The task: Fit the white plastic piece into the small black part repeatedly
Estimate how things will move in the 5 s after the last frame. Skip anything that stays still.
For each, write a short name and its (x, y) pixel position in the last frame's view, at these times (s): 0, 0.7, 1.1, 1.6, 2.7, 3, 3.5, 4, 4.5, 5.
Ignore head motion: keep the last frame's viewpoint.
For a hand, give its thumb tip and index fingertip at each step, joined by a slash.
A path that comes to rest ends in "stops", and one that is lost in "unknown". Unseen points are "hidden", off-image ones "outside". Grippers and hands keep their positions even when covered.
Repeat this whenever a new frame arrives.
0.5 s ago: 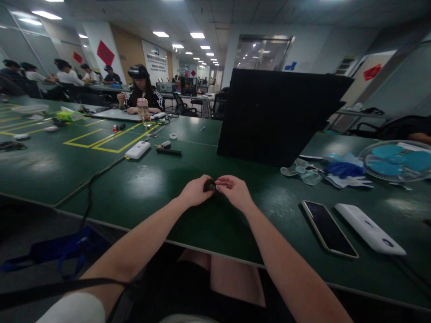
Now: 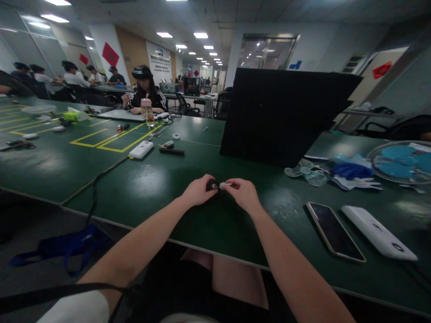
small black plastic housing: (213, 185) (196, 182) (186, 181) (190, 182) (182, 163) (220, 174) (240, 180) (208, 177) (211, 187) (212, 189)
white pointed plastic piece: (223, 186) (206, 183) (195, 182) (199, 184) (186, 173) hidden hidden hidden (226, 201) (227, 196)
small round white gear: (214, 187) (199, 184) (188, 182) (191, 183) hidden hidden hidden (227, 196) (217, 190) (216, 189)
left hand: (216, 191)/(215, 180) (200, 187)/(200, 177) (189, 185)/(189, 175) (193, 187)/(193, 176) (184, 164)/(180, 159) (223, 176)/(218, 169) (240, 172)/(236, 170) (209, 181)/(206, 171) (214, 194)/(216, 181) (215, 195)/(217, 182)

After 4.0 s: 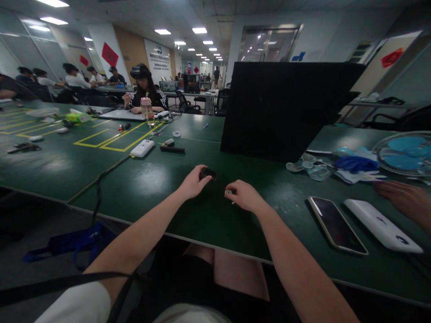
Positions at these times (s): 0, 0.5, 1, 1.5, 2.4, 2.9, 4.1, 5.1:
small black plastic housing: (208, 174) (211, 184) stops
white pointed plastic piece: hidden (226, 197) (227, 192) (229, 187) (221, 184) stops
small round white gear: (227, 192) (217, 186) stops
left hand: (209, 177)/(206, 168) (214, 190)/(216, 177) stops
right hand: (226, 195)/(227, 192) (220, 184)/(218, 184) (219, 185)/(218, 187) (226, 189)/(227, 188) (221, 184)/(220, 183) (221, 179)/(226, 186) (342, 284)/(378, 251) (306, 154)/(273, 152)

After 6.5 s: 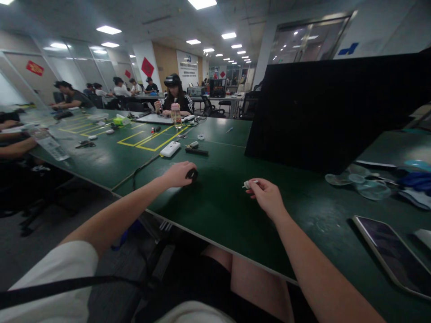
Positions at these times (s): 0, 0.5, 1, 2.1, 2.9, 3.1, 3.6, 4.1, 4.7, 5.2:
small black plastic housing: (192, 174) (185, 162) hidden (231, 187) stops
white pointed plastic piece: (246, 185) (259, 188) (234, 185) (244, 186) (247, 181) (247, 184) (241, 186) (240, 188) stops
small round white gear: (213, 183) (190, 177) (225, 186) (235, 189) stops
left hand: (191, 179)/(197, 170) (186, 168)/(189, 159) unknown
right hand: (249, 183)/(246, 182) (263, 180)/(260, 180) (230, 188)/(235, 182) (238, 186)/(237, 183) (246, 183)/(244, 178) (247, 179)/(247, 172) (244, 182)/(241, 179) (244, 186)/(241, 184) (238, 186)/(243, 190) (275, 173)/(267, 187)

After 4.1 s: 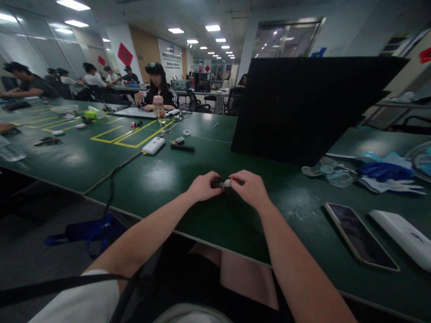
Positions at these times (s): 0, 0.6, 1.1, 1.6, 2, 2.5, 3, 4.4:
small black plastic housing: (218, 183) (217, 184) (218, 183) (217, 184) (206, 179) (171, 170) (186, 162) (218, 175)
white pointed plastic piece: (228, 183) (227, 184) (229, 184) (228, 184) (217, 180) (177, 175) hidden hidden
small round white gear: (221, 184) (221, 184) (221, 185) (221, 185) hidden hidden hidden (234, 188)
left hand: (222, 190)/(220, 179) (223, 191)/(222, 179) (222, 190)/(222, 179) (223, 190)/(222, 179) (209, 185)/(210, 173) (168, 176)/(178, 169) (189, 161)/(183, 156) (216, 180)/(218, 168)
right hand: (231, 180)/(228, 179) (225, 181)/(230, 185) (260, 167)/(253, 181) (253, 170)/(250, 181) (251, 171)/(249, 183) (250, 172)/(249, 184) (254, 170)/(249, 182) (234, 188)/(236, 185)

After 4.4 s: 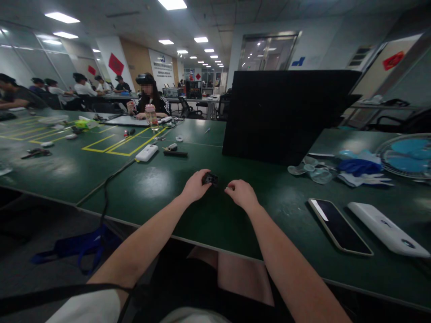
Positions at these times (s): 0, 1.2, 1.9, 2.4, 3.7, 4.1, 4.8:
small black plastic housing: (210, 179) (213, 185) (216, 185) (213, 183) (217, 188) stops
white pointed plastic piece: hidden hidden hidden hidden (238, 190) (237, 190) (222, 186)
small round white gear: (226, 189) (219, 184) (222, 204) (219, 208) (219, 188) stops
left hand: (209, 183)/(210, 171) (217, 191)/(216, 180) (218, 191)/(217, 180) (214, 188)/(213, 177) (218, 193)/(217, 182) (216, 191)/(215, 180) (219, 193)/(216, 182)
right hand: (226, 190)/(228, 187) (222, 181)/(219, 183) (222, 189)/(223, 191) (219, 211)/(216, 206) (232, 182)/(235, 186) (237, 193)/(235, 189) (222, 184)/(226, 187)

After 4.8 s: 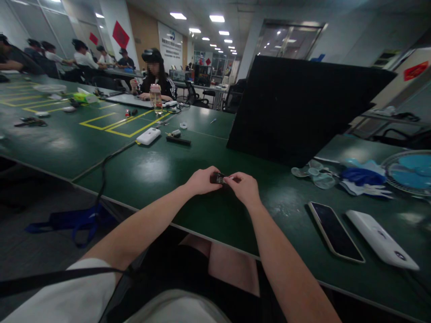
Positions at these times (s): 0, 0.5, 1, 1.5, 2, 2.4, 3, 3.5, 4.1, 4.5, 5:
small black plastic housing: (217, 179) (216, 180) (190, 165) (169, 153) (221, 170) (241, 180) (216, 175) (217, 179) stops
white pointed plastic piece: (225, 179) (227, 182) (172, 167) (172, 169) (205, 182) (241, 197) (241, 197) (241, 193) (240, 189) (229, 177) (227, 181)
small round white gear: (219, 179) (220, 182) (196, 170) (177, 160) hidden hidden hidden hidden (217, 178) (221, 181) (220, 181)
left hand: (221, 186)/(219, 174) (219, 187)/(219, 176) (164, 170)/(175, 162) (171, 152)/(166, 145) (225, 174)/(221, 165) (241, 178)/(237, 170) (216, 179)/(217, 168) (220, 186)/(222, 175) (217, 181)/(217, 171) (220, 185)/(219, 174) (221, 186)/(219, 175)
right hand: (225, 178)/(228, 180) (254, 165)/(246, 180) (248, 166)/(243, 181) (247, 167)/(242, 182) (261, 163)/(250, 177) (266, 162)/(254, 175) (229, 177)/(231, 177) (222, 181)/(221, 183) (239, 192)/(237, 187) (230, 175)/(230, 173) (227, 177)/(230, 179)

